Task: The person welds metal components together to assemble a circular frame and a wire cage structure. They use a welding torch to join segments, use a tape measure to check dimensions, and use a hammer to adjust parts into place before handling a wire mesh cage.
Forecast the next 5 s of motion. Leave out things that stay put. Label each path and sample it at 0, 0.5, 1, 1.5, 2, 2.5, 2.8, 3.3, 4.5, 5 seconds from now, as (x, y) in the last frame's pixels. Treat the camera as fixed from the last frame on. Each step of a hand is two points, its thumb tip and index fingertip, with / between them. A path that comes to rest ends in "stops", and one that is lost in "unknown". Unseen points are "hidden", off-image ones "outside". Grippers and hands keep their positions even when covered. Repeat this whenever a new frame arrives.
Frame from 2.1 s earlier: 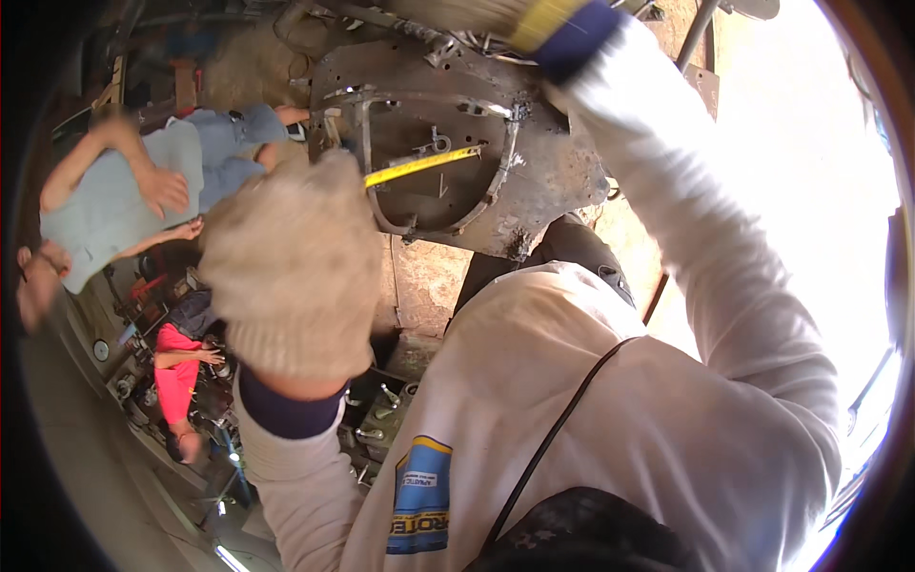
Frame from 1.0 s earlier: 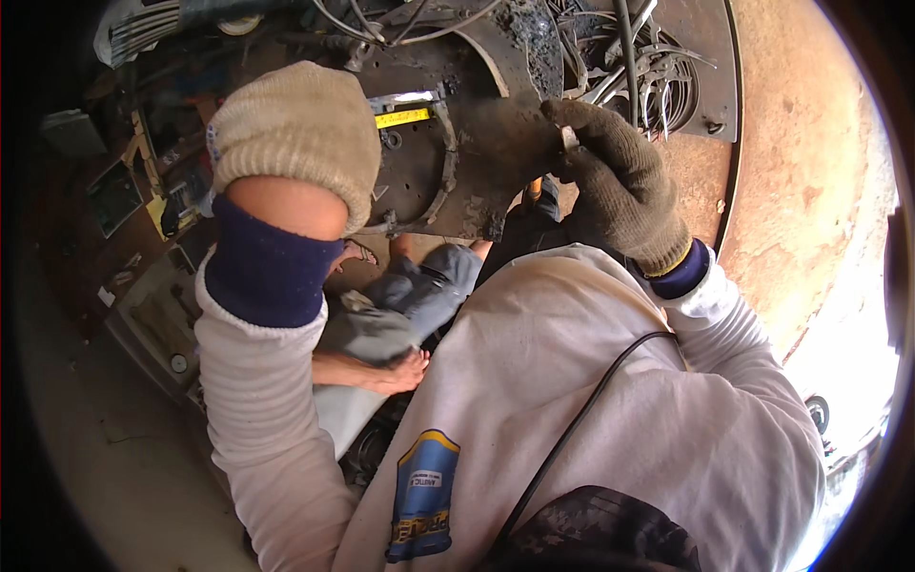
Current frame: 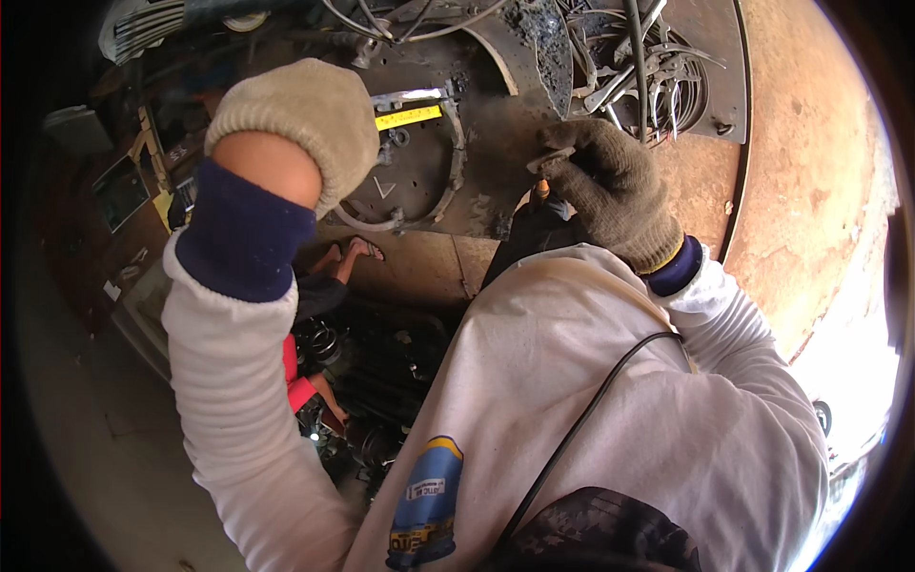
yellow tape measure: (393, 120) (401, 112) (408, 112) (412, 109) (412, 113) (413, 110) (419, 109) (404, 105) (405, 97) (406, 95)
small flat chalk stick: (550, 157) (551, 154) (516, 131) (497, 125) (458, 112) (477, 139) (486, 143) hidden hidden hidden
left hand: (340, 124)/(325, 131) (338, 115)/(323, 115) (333, 117)/(323, 118) (332, 120)/(326, 112) (327, 121)/(316, 111) (330, 126)/(325, 113) (326, 116)/(324, 104) (315, 107)/(317, 101) (324, 90)/(324, 87) (322, 90)/(322, 84)
right hand: (551, 168)/(553, 142) (555, 166)/(557, 140) (531, 151)/(527, 129) (515, 148)/(517, 121) (472, 136)/(475, 109) (497, 163)/(497, 137) (507, 170)/(508, 143) (486, 175)/(479, 140) (482, 167)/(486, 135) (480, 170)/(483, 135)

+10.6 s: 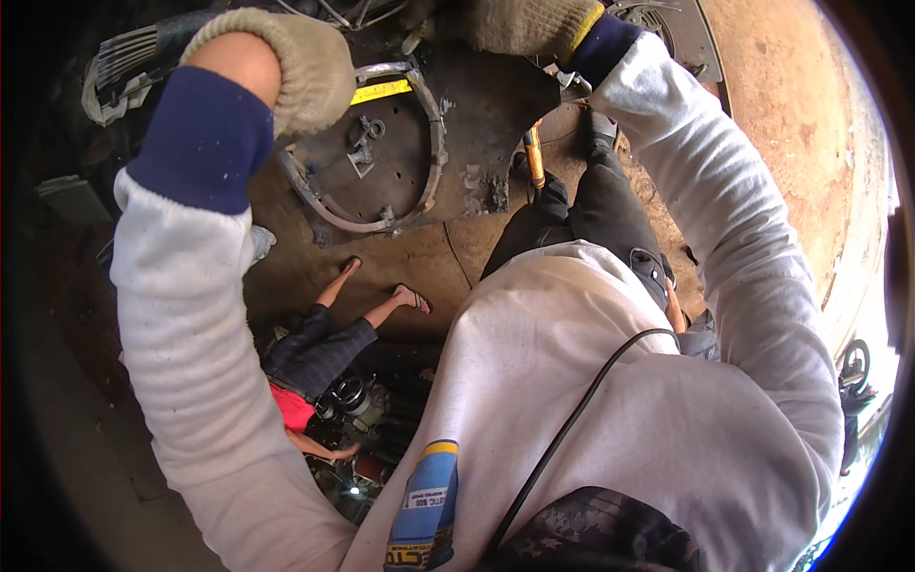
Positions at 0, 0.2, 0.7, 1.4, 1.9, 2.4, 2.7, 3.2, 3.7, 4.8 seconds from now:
yellow tape measure: hidden (368, 98) (348, 118) (432, 287) (213, 158) (296, 97) stops
small flat chalk stick: (413, 41) (411, 17) (466, 13) (493, 138) (484, 105) (471, 107) stops
metal-handled hammer: hidden hidden (330, 45) (330, 45) (330, 45) (330, 45) (330, 45) (276, 49) (266, 165) (472, 119)
right hand: (438, 21)/(418, 13) (440, 3)/outside (497, 19)/(488, 8) (540, 146)/(529, 114) (510, 106)/(517, 85) (523, 86)/(526, 49) (552, 75)/(541, 41) (516, 83)/(506, 53) (290, 143)/(234, 25) (529, 147)/(508, 97)

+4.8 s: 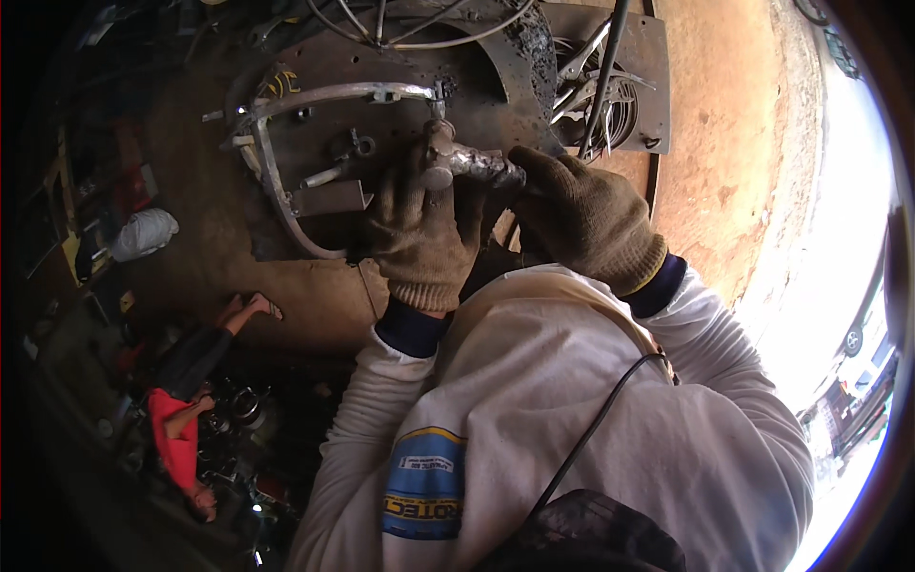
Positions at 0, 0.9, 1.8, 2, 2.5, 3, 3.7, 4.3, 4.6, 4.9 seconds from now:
metal-handled hammer: (469, 162) (461, 154) (457, 167) (459, 152) (457, 171) (528, 147) (512, 140) stops
left hand: (477, 195)/(442, 158) (471, 196)/(443, 158) (476, 196)/(443, 161) (475, 193)/(442, 157) (473, 192)/(445, 160) (476, 191)/(443, 139) (472, 207)/(445, 141) (463, 200)/(449, 143) (473, 201)/(449, 140) (462, 186)/(450, 133)
right hand: (525, 205)/(518, 153) (515, 206)/(509, 156) (512, 207)/(509, 158) (516, 197)/(509, 148) (516, 207)/(510, 159) (547, 206)/(527, 190) (480, 258)/(474, 210) (481, 250)/(479, 208) (485, 240)/(484, 198) (510, 215)/(518, 180)

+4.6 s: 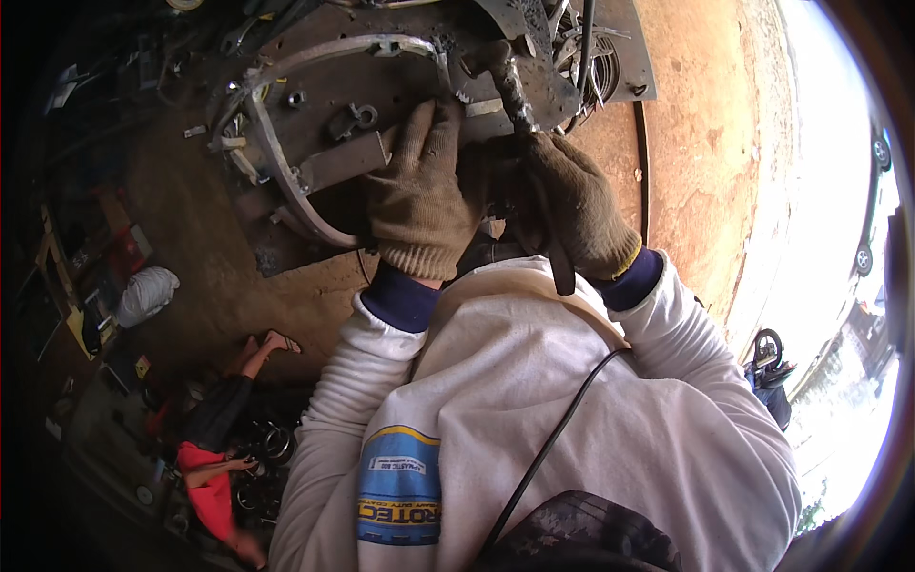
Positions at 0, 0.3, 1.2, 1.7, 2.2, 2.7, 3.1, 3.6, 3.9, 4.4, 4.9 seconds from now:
metal-handled hammer: (513, 94) (513, 97) (529, 99) (527, 90) (559, 76) (557, 87) (552, 82) (571, 59) (586, 53) (592, 51) (585, 56)
left hand: (487, 162)/(451, 102) (474, 147)/(451, 93) (476, 143)/(453, 96) (474, 142)/(453, 99) (476, 156)/(452, 98) (465, 171)/(475, 108) (360, 63)/(360, 37) (104, 144)/(125, 98) (165, 214)/(162, 178) (371, 213)/(347, 188) (385, 209)/(365, 192)
right hand: (510, 195)/(498, 155) (533, 161)/(531, 128) (537, 150)/(533, 116) (536, 149)/(532, 112) (565, 129)/(545, 111) (570, 145)/(551, 139) (570, 135)/(554, 127) (578, 104)/(559, 109) (588, 90)/(567, 94) (587, 78)/(565, 80) (577, 84)/(562, 87)

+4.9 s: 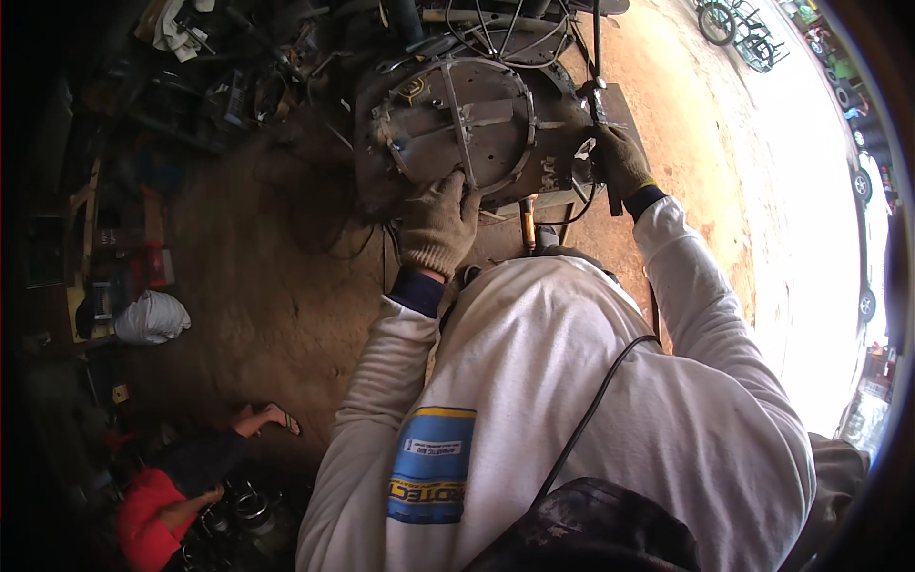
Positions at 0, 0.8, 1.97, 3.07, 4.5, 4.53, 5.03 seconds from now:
metal-handled hammer: (598, 112) (593, 117) (577, 135) (590, 128) (411, 67) (411, 67) (443, 76)
left hand: (474, 194)/(461, 181) (453, 152)/(441, 135) (455, 88)/(463, 85) (488, 58)/(476, 50) (395, 79)/(396, 71) (395, 79)/(396, 71) (422, 80)/(430, 74)
right hand: (595, 128)/(586, 136) (593, 134)/(584, 147) (599, 156)/(585, 160) (594, 162)/(583, 159) (553, 146)/(554, 136) (553, 145)/(555, 137) (553, 152)/(553, 144)

